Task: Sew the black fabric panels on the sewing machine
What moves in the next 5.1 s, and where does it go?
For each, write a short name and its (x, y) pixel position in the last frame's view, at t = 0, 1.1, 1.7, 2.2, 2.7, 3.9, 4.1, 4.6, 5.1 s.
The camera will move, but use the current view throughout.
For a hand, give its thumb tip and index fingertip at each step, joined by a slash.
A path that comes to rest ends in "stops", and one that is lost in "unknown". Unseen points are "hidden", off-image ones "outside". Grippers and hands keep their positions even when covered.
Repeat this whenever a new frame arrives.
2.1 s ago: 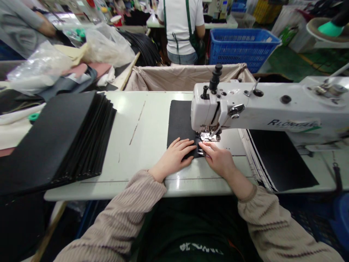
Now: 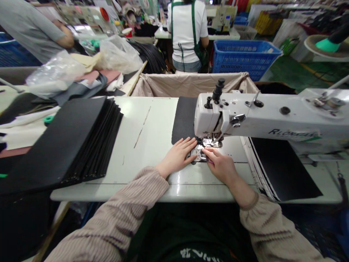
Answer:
black fabric panel: (185, 119) (161, 178) (171, 180) (172, 179) (175, 182) (181, 223) (176, 215) (57, 121) (63, 138)
small thread snips: (206, 159) (214, 160) (235, 205) (224, 199) (233, 198) (254, 197) (252, 194) (299, 206) (325, 211)
left hand: (197, 156)/(199, 142) (142, 199)/(146, 192) (216, 196)/(215, 195) (214, 195)/(213, 196) (197, 234)/(184, 230) (112, 219)/(115, 205) (99, 212)/(104, 199) (34, 166)/(42, 156) (134, 179)/(138, 165)
right hand: (209, 160)/(202, 150) (213, 160)/(208, 153) (230, 208)/(232, 207) (221, 201)/(225, 202) (225, 201)/(228, 196) (241, 203)/(236, 196) (241, 199)/(234, 189) (283, 205)/(283, 184) (302, 205)/(293, 193)

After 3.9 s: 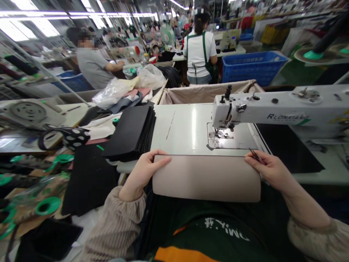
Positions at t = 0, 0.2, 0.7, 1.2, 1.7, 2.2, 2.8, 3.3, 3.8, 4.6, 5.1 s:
black fabric panel: (206, 177) (202, 173) (128, 117) (126, 129) stops
black fabric panel: (288, 147) (288, 147) (288, 147) (286, 144) (220, 177) (200, 175) (209, 163) (208, 163) (207, 162) (205, 151) (205, 142)
small thread snips: (256, 156) (255, 155) (294, 165) (315, 169) (224, 179) (222, 145) stops
left hand: (171, 159)/(168, 158) (167, 152)/(164, 152) (133, 133)/(132, 131) (176, 147)/(177, 140) (229, 176)/(235, 163) (207, 158)/(210, 146) (216, 151)/(219, 139) (216, 151)/(218, 139) (215, 150)/(218, 139) (213, 146)/(218, 141) (213, 146)/(217, 141)
right hand: (247, 160)/(244, 160) (247, 158)/(242, 156) (281, 167)/(281, 153) (298, 167)/(291, 162) (217, 179)/(212, 177) (221, 145)/(215, 137) stops

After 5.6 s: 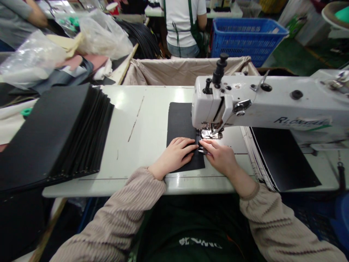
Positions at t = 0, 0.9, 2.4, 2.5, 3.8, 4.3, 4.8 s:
black fabric panel: (183, 134) (182, 116) (182, 110) (182, 111) (181, 171) stops
small thread snips: (204, 151) (205, 151) (205, 150) (205, 151) (254, 191) (232, 193) (242, 191)
left hand: (193, 153)/(200, 147) (192, 150)/(198, 142) (193, 144)/(198, 135) (193, 144)/(198, 135) (191, 192)/(192, 178) (222, 186)/(222, 187) (194, 213)/(184, 211)
right hand: (208, 152)/(201, 142) (207, 152)/(201, 142) (208, 152)/(201, 143) (207, 152)/(201, 143) (245, 189)/(241, 183) (231, 198)/(232, 199) (234, 192)/(236, 187)

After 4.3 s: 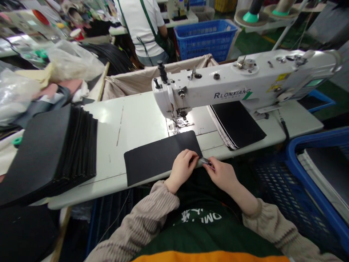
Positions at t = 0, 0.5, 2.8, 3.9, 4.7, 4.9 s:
black fabric panel: (162, 156) (38, 150) stops
black fabric panel: (238, 124) (238, 124) (199, 147) (168, 168) (171, 164) (171, 164)
small thread snips: (207, 162) (213, 158) (188, 183) (181, 137) stops
left hand: (197, 158)/(197, 159) (178, 183)/(171, 183) (175, 156)/(181, 147) (176, 149)/(175, 136) (178, 146)/(177, 133) (177, 145)/(176, 133)
right hand: (206, 165)/(209, 166) (207, 159)/(210, 157) (189, 184)/(187, 179) (183, 137)/(177, 130) stops

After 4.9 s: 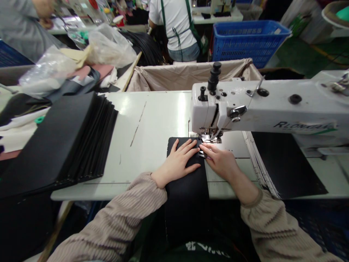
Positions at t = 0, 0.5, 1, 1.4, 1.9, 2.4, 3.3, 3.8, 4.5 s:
black fabric panel: (187, 186) (187, 185) (186, 183) (185, 174) (185, 159) (185, 147) (182, 128) (182, 119) (182, 116)
left hand: (199, 166)/(201, 150) (200, 165)/(201, 150) (197, 163)/(201, 150) (196, 162)/(201, 152) (195, 159)/(200, 152) (193, 157)/(200, 151) (190, 155)/(197, 148) (193, 152)/(197, 142) (193, 149)/(198, 140)

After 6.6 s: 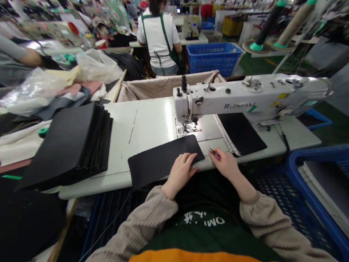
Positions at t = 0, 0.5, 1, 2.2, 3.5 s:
black fabric panel: (166, 159) (166, 159) (167, 159) hidden (62, 140)
small thread snips: (215, 154) (208, 163) (213, 158) (248, 148) (252, 155)
left hand: (197, 168)/(197, 155) (199, 158)/(199, 158) (179, 179)/(178, 169) unknown
right hand: (211, 154)/(213, 155) (206, 164)/(209, 165) (207, 160)/(211, 158) (239, 149)/(238, 138) (251, 155)/(244, 147)

